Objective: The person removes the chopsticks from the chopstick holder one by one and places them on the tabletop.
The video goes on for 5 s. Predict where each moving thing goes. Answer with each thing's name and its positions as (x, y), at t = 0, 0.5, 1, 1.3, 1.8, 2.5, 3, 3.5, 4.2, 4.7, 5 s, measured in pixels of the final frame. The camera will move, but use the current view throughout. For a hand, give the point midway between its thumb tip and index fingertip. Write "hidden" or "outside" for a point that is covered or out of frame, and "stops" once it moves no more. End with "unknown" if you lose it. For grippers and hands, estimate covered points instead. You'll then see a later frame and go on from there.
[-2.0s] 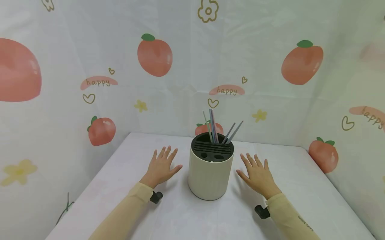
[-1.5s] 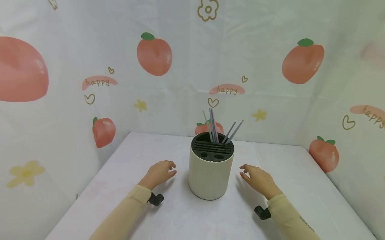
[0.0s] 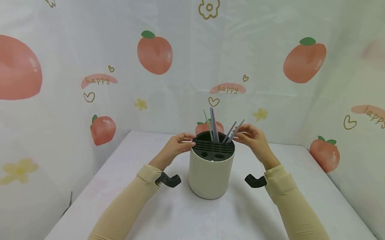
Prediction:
pink straw-like chopstick: (236, 131) (236, 131) (236, 130) (245, 117) (270, 115) (240, 179) (235, 186) stops
right hand: (236, 133) (236, 133) (237, 131) (251, 109) (279, 92) (238, 157) (233, 166) (232, 169) (232, 168) (243, 139) (243, 132)

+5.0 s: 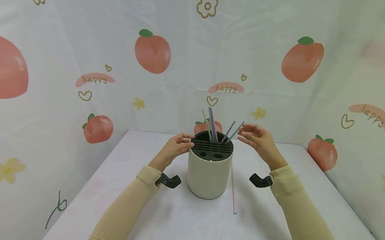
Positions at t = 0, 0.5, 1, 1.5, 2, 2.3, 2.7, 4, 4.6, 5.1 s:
blue straw-like chopstick: (235, 132) (236, 132) (236, 132) (255, 104) (262, 145) (252, 176) (246, 187) stops
right hand: (241, 131) (236, 134) (235, 134) (266, 91) (265, 120) (249, 155) (243, 168) (242, 171) (244, 159) (241, 129)

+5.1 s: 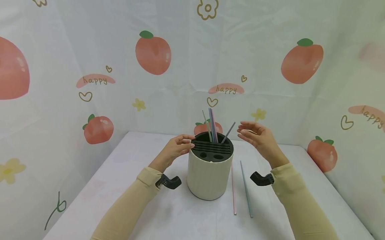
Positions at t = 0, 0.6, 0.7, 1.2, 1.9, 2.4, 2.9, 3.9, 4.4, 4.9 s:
purple straw-like chopstick: (229, 133) (228, 133) (228, 133) (229, 124) (268, 120) (264, 174) (260, 189) stops
right hand: (241, 129) (227, 137) (226, 138) (230, 124) (274, 101) (261, 153) (255, 172) (254, 175) (254, 170) (245, 128)

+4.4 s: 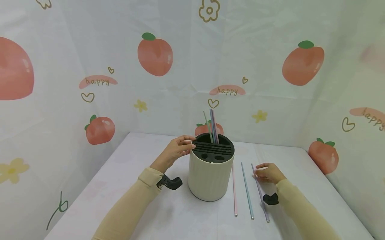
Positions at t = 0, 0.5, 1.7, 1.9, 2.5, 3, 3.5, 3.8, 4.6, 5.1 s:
pale green straw-like chopstick: hidden hidden (210, 126) (216, 121) (267, 114) (270, 172) (273, 193) (273, 195) (273, 195) (273, 198)
right hand: (255, 172) (246, 129) (209, 133) (216, 121) (277, 92) (266, 153) (268, 177) (267, 178) (266, 178) (264, 155)

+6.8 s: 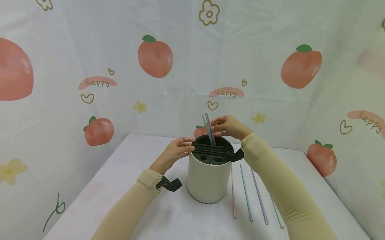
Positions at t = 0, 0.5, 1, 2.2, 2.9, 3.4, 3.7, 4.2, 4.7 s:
pink straw-like chopstick: (213, 133) (225, 122) (264, 112) (240, 186) (238, 190) stops
right hand: (209, 127) (228, 104) (270, 90) (237, 166) (235, 172) (235, 173) (235, 174) (234, 174) (239, 148)

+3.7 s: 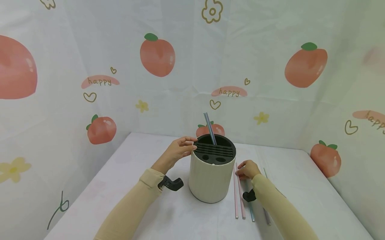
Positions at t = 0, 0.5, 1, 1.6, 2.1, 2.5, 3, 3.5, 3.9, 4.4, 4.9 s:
purple straw-like chopstick: (211, 129) (211, 129) (211, 129) (211, 129) (211, 129) (211, 129) (213, 129) (235, 108) (271, 114) (275, 166) (270, 190)
right hand: (237, 174) (237, 173) (241, 147) (225, 105) (211, 121) (210, 126) (211, 127) (238, 92) (277, 92) (274, 146) (264, 173)

